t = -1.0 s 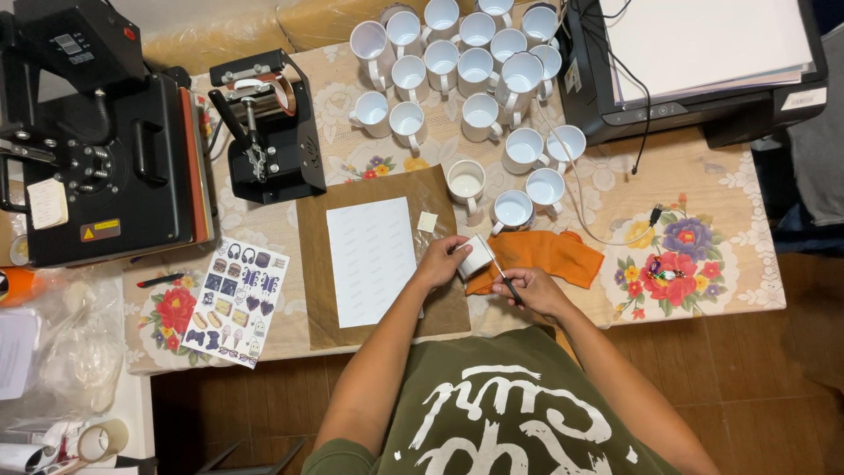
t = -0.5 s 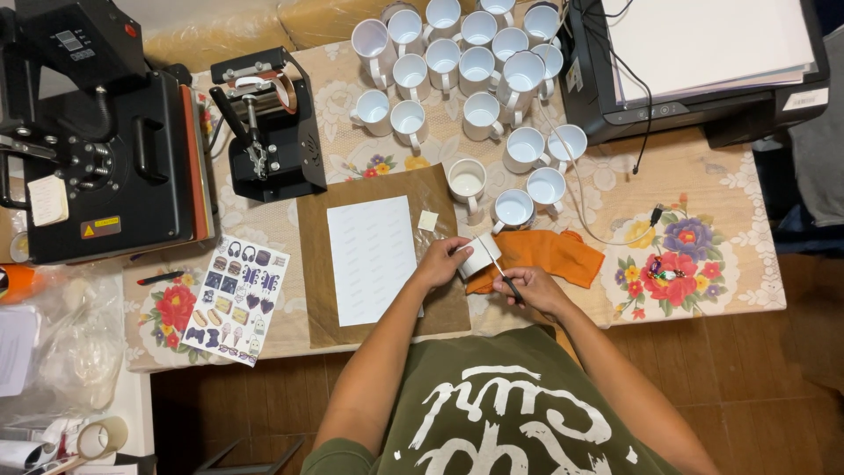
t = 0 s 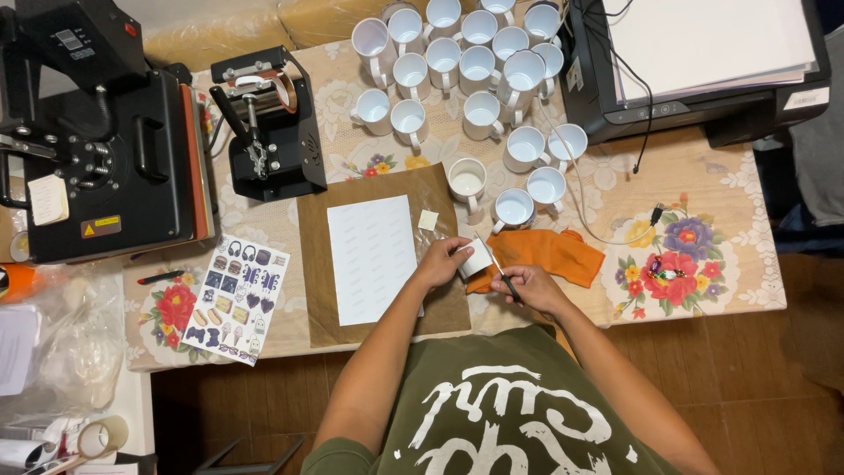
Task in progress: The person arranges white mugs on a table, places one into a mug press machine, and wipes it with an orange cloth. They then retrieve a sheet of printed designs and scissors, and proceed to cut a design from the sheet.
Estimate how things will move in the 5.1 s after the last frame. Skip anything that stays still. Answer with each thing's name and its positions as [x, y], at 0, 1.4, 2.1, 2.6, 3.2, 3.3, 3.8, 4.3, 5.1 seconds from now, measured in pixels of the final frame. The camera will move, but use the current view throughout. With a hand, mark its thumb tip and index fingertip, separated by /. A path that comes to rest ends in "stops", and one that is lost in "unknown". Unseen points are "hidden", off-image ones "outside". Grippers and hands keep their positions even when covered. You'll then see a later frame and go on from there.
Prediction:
black-handled scissors: [505, 278] [519, 246] [501, 276] [501, 274] [501, 275] [501, 275] [502, 279] [506, 276] [515, 280]
left hand: [472, 248]/[475, 242] [469, 249]/[471, 245] [469, 246]/[472, 244] [469, 246]/[473, 244] [467, 246]/[471, 243] [467, 246]/[471, 244] [468, 247]/[471, 244] [463, 244]/[463, 241] [470, 268]/[450, 241]
right hand: [491, 286]/[493, 279] [501, 259]/[512, 240] [489, 282]/[490, 281] [492, 279]/[491, 281] [491, 284]/[491, 280] [491, 285]/[491, 280] [488, 288]/[489, 281] [491, 278]/[493, 273] [504, 289]/[509, 279]

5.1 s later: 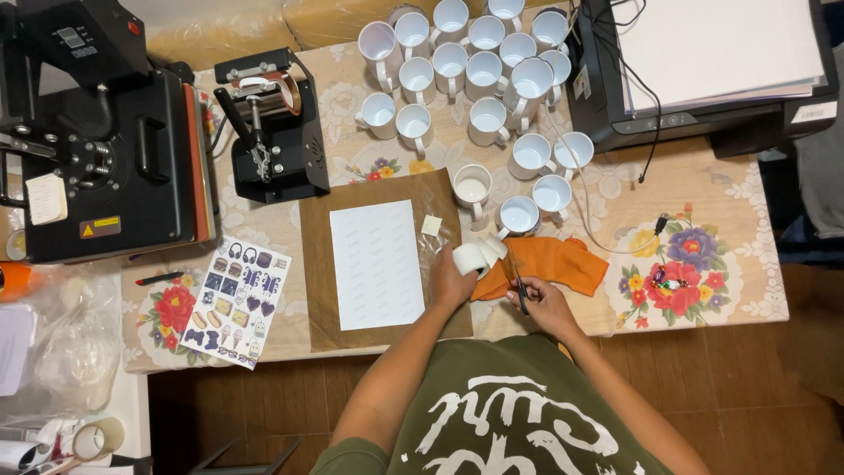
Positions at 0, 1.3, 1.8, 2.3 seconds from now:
black-handled scissors: [520, 286] [414, 297] [332, 315] [295, 274]
roll of white tape: [468, 259] [127, 325] [124, 324] [120, 322]
left hand: [474, 273]/[455, 245] [139, 327]/[139, 327] [154, 302]/[142, 304] [295, 273]/[295, 263]
right hand: [508, 296]/[513, 285] [404, 311]/[411, 301] [316, 319]/[331, 306] [283, 284]/[294, 273]

